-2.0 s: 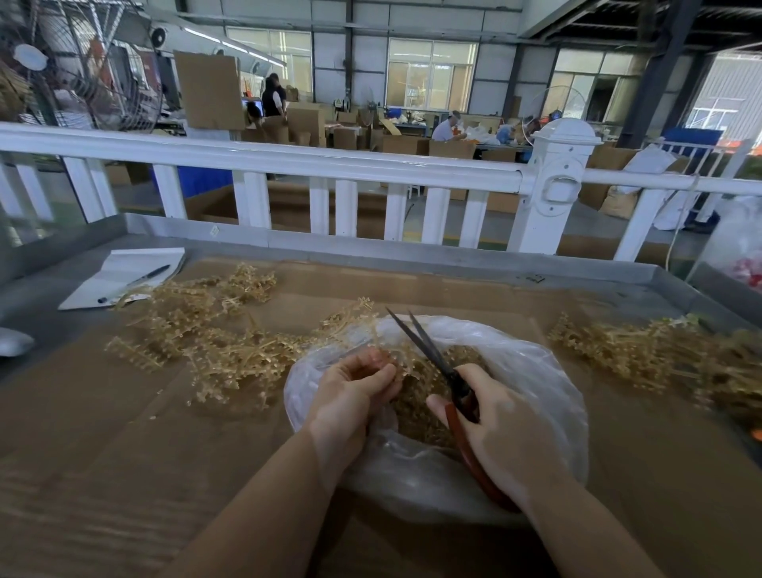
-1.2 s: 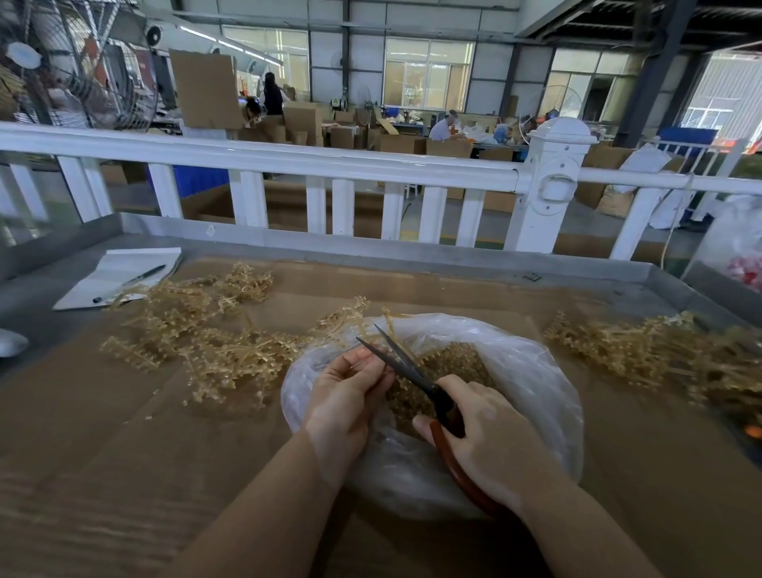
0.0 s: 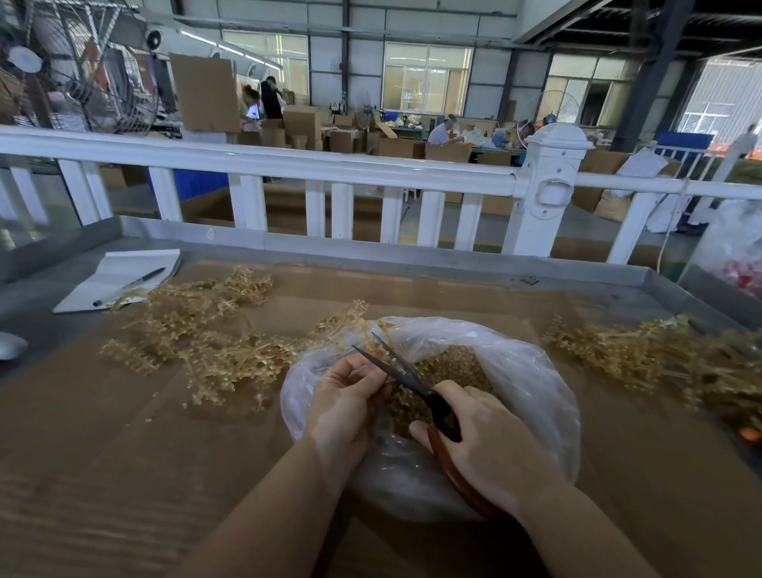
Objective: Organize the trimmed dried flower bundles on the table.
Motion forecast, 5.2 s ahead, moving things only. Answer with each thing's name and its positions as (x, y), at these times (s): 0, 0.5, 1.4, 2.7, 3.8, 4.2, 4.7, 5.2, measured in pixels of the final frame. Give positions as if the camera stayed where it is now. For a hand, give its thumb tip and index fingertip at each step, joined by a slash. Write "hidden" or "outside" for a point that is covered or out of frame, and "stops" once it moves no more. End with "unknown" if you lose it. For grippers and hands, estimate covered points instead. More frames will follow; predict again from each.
red-handled scissors: (437, 405) (437, 407) (438, 409) (434, 404) (423, 400) (423, 398) (443, 390) (474, 362)
golden dried flower sprig: (377, 349) (377, 348) (380, 354) (389, 358) (395, 363) (398, 362) (395, 361) (426, 366)
left hand: (384, 372)/(386, 362) (388, 371)/(383, 362) (383, 361)/(389, 358) (382, 369)/(383, 363) (392, 381)/(393, 375) (393, 380)/(394, 376) (379, 367)/(382, 361) (405, 375)/(418, 371)
right hand: (408, 419)/(421, 400) (406, 422)/(429, 415) (408, 421)/(426, 406) (404, 420)/(425, 404) (390, 403)/(411, 394) (394, 398)/(413, 389) (422, 397)/(424, 390) (442, 353)/(447, 360)

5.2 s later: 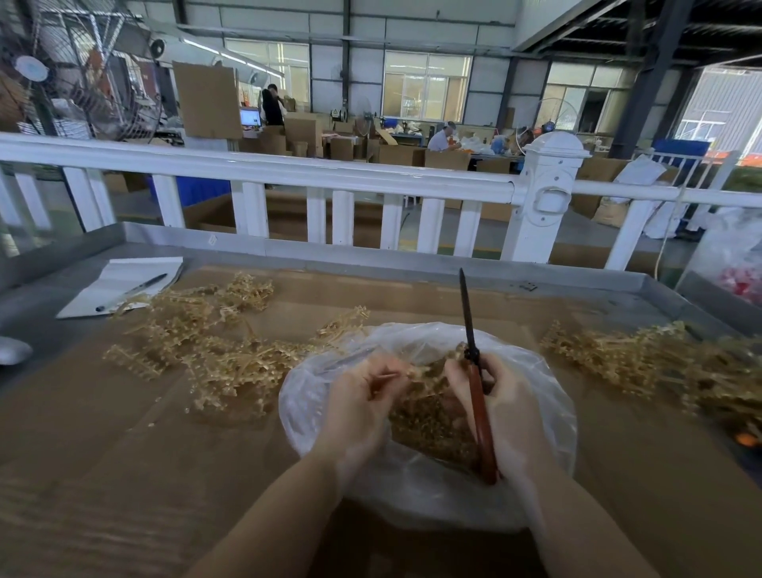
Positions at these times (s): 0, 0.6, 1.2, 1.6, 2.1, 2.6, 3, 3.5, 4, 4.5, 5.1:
red-handled scissors: (474, 367) (467, 362) (480, 361) (455, 379) (452, 384) (431, 399) (430, 403) (435, 403) (429, 404) stops
golden dried flower sprig: (426, 371) (430, 373) (381, 358) (403, 361) (373, 353) (346, 347) (351, 348) stops
left hand: (405, 380)/(418, 376) (440, 393)/(413, 344) (404, 367)/(404, 368) (419, 388)/(407, 383) (390, 349)/(398, 363) (367, 350)/(372, 348) (388, 374)/(383, 352) (392, 381)/(387, 356) (383, 367)/(380, 361) (389, 375)/(379, 364) (389, 376)/(385, 365)
right hand: (442, 359)/(447, 365) (427, 390)/(431, 357) (448, 357)/(453, 360) (426, 379)/(434, 374) (417, 382)/(430, 379) (397, 409)/(417, 404) (395, 414)/(416, 409) (400, 411)/(423, 411) (398, 421)/(416, 407) stops

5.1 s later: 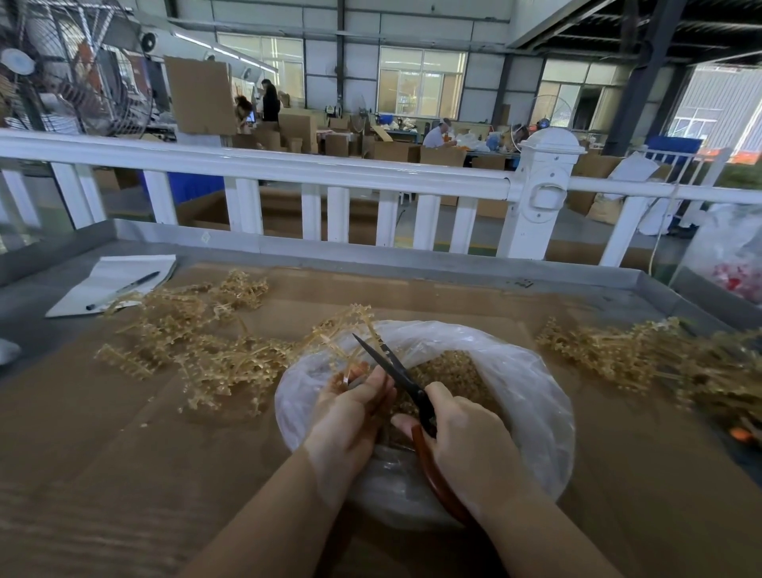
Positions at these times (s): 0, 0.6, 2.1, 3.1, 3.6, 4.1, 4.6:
left hand: (385, 374)/(381, 363) (390, 376)/(391, 364) (381, 371)/(380, 357) (384, 375)/(385, 365) (388, 376)/(377, 362) (370, 353)/(366, 350) (385, 377)/(370, 375)

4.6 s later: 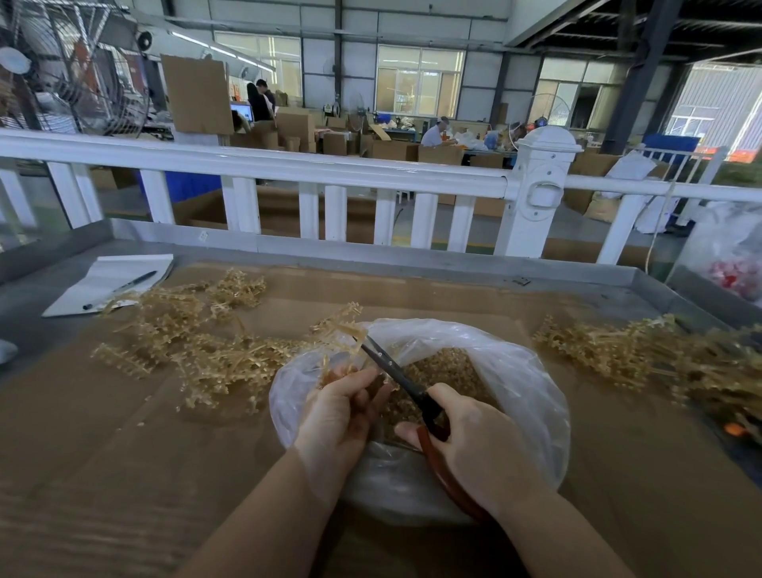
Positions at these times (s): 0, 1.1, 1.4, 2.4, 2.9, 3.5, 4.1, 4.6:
left hand: (382, 375)/(367, 373) (378, 376)/(382, 367) (384, 373)/(383, 363) (371, 364)/(374, 354) (375, 369)/(372, 363) (374, 369)/(375, 363) (381, 377)/(385, 372) (369, 359)/(378, 360)
right hand: (392, 425)/(418, 417) (389, 434)/(412, 414) (384, 428)/(413, 414) (384, 418)/(403, 405) (383, 423)/(408, 413) stops

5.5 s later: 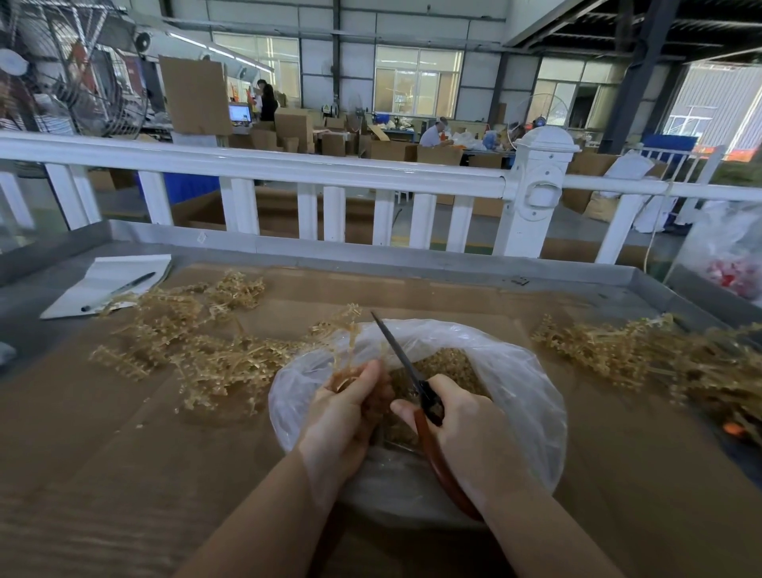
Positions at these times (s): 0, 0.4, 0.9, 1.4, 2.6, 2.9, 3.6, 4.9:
red-handled scissors: (426, 398) (436, 369) (454, 362) (450, 368) (428, 404) stops
golden dried flower sprig: (360, 355) (382, 347) (395, 359) (374, 348) (350, 343) (351, 346) (356, 363) (375, 373)
left hand: (382, 363)/(385, 367) (400, 351)/(416, 361) (406, 392)/(401, 381) (395, 374)/(389, 363) (374, 367)/(370, 353) (374, 371)/(369, 361) (384, 384)/(384, 354) (373, 369)/(370, 366)
right hand: (391, 401)/(418, 410) (394, 373)/(407, 361) (421, 378)/(430, 356) (411, 372)/(421, 366) (391, 413)/(418, 418) (394, 416)/(415, 418) (400, 410)/(421, 416) (399, 422)/(423, 413)

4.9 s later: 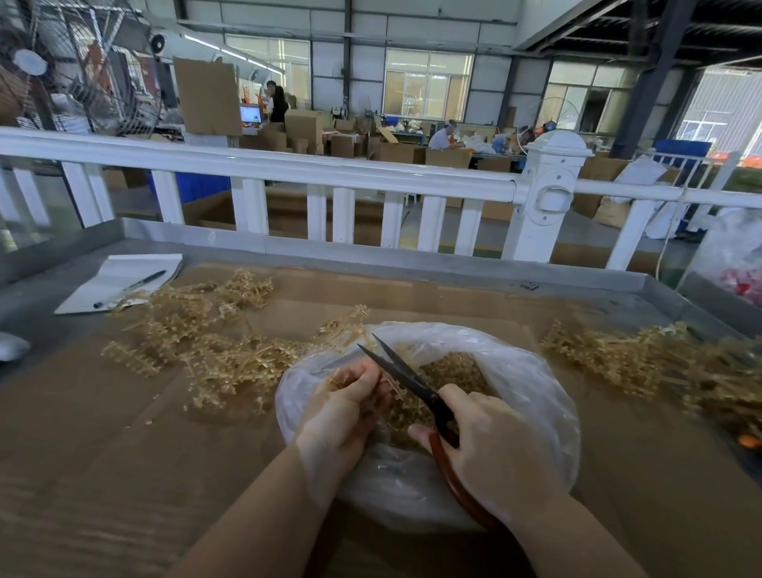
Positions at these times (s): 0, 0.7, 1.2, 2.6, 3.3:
red-handled scissors: (439, 410) (436, 415) (439, 416) (425, 408) (424, 408)
left hand: (381, 371)/(379, 368) (378, 376)/(376, 374) (380, 374)/(386, 370) (380, 383)/(384, 380) (389, 386)/(389, 388)
right hand: (408, 425)/(432, 417) (403, 429)/(422, 419) (400, 425)/(423, 425) (395, 428)/(413, 407) (394, 413)/(409, 402)

